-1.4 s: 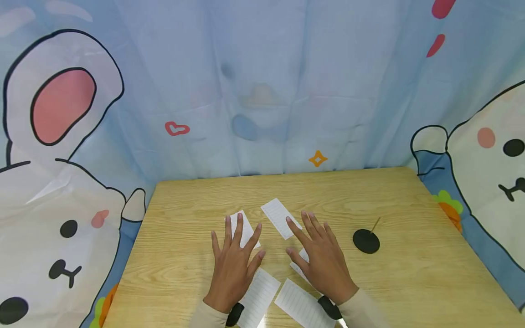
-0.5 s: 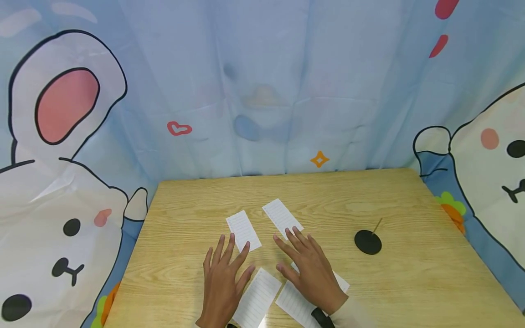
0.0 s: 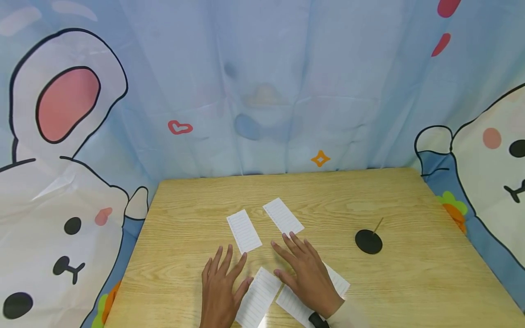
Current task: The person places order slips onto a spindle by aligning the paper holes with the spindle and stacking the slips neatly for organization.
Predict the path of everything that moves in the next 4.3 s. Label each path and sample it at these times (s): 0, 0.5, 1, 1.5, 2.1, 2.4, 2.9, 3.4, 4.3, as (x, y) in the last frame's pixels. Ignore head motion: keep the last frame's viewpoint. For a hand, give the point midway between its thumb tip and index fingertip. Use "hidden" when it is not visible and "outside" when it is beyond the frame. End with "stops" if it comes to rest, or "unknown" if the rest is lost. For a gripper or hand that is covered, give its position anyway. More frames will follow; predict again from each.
left hand: (264, 263) (261, 273) (259, 283) (255, 294) (254, 299) (255, 299) (255, 300) (255, 300) (255, 296)
right hand: (288, 254) (288, 259) (289, 268) (289, 276) (290, 279) (291, 280) (291, 280) (288, 276) (287, 273)

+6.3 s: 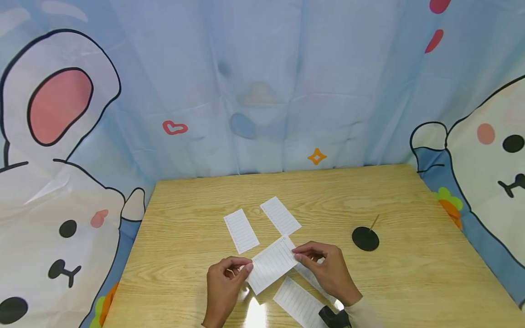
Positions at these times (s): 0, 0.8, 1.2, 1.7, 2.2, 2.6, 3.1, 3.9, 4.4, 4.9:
white lined order slip: (272, 264) (293, 249) (305, 243) (317, 239) (327, 236) (335, 235) (342, 234) (352, 231) (359, 231) (362, 229)
left hand: (267, 260) (287, 243) (299, 236) (310, 232) (321, 228) (330, 227) (335, 225) (345, 223) (352, 220) (354, 219)
right hand: (307, 250) (331, 239) (343, 234) (356, 233) (362, 228) (367, 224) (375, 224) (385, 217) (389, 215) (393, 214)

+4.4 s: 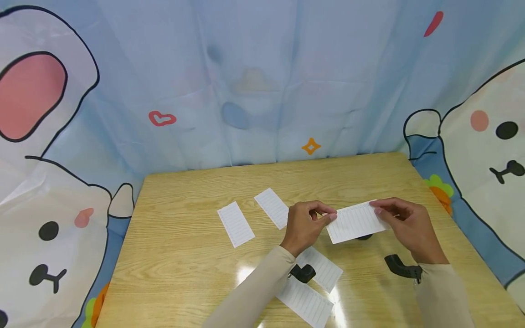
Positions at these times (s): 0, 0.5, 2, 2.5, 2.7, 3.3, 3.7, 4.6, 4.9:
white lined order slip: (355, 222) (358, 220) (362, 221) (364, 224) (364, 225) (366, 226) (365, 226) (359, 226) (358, 227)
right hand: (385, 206) (388, 204) (391, 202) (393, 206) (394, 206) (395, 207) (394, 207) (390, 207) (389, 210)

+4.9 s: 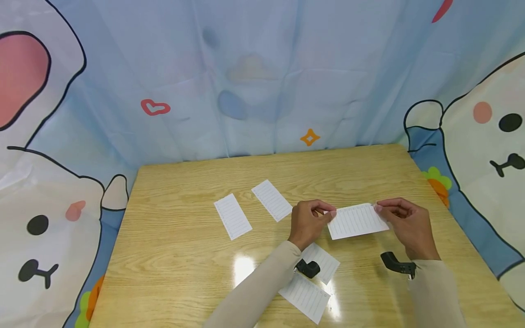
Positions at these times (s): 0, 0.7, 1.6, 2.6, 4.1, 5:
white lined order slip: (356, 220) (353, 225) (352, 228) (348, 231) stops
left hand: (347, 210) (346, 214) (344, 217) (341, 219) (339, 220) (313, 215)
right hand: (388, 204) (383, 210) (380, 213) (375, 217) (376, 218) (379, 226)

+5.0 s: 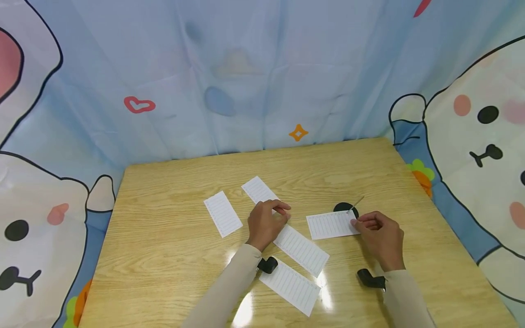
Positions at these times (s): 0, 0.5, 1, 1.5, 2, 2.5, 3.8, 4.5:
left hand: (303, 210) (295, 218) (284, 228) (288, 243) (289, 250) (290, 251) unknown
right hand: (366, 218) (342, 225) (323, 229) (307, 231) (298, 232) (297, 233) (298, 231) (304, 221)

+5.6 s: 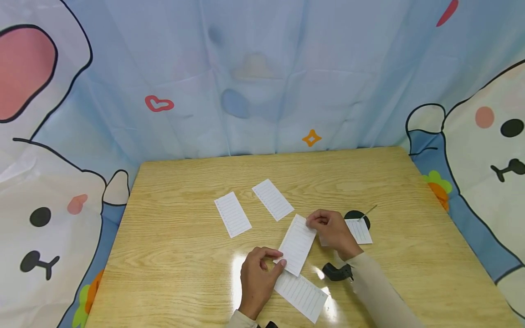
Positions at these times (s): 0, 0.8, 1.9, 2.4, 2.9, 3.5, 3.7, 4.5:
white lined order slip: (296, 245) (296, 238) (292, 237) (298, 235) (305, 230) (320, 222) (328, 219) (345, 212)
left hand: (298, 255) (296, 249) (287, 239) (290, 236) (296, 230) (309, 220) (314, 216) (333, 208)
right hand: (320, 220) (325, 215) (326, 225) (329, 222) (338, 218) (356, 212) (362, 209) (382, 204)

